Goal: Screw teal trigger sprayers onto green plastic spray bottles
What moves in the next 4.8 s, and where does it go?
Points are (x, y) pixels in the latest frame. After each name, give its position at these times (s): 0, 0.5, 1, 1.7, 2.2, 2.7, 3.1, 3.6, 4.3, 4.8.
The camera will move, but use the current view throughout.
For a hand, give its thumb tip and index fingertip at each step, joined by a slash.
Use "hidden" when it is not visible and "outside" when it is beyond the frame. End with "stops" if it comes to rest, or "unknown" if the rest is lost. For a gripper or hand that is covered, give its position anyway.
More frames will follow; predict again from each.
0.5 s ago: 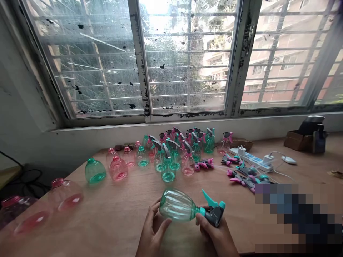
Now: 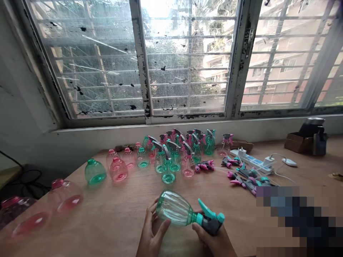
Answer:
left hand: (166, 217)/(161, 201) (172, 223)/(162, 202) (169, 220)/(162, 201) (169, 218)/(162, 201) (172, 224)/(162, 202) (172, 223)/(161, 202) (168, 220)/(161, 202) (172, 224)/(162, 201) (172, 224)/(163, 201) (168, 220)/(162, 200)
right hand: (193, 223)/(194, 213) (196, 222)/(196, 216) (196, 222)/(196, 216) (196, 222)/(197, 217) (198, 220)/(198, 218) (197, 222)/(197, 218) (196, 224)/(196, 219) (197, 220)/(199, 223) (197, 219)/(198, 220) (195, 223)/(196, 218)

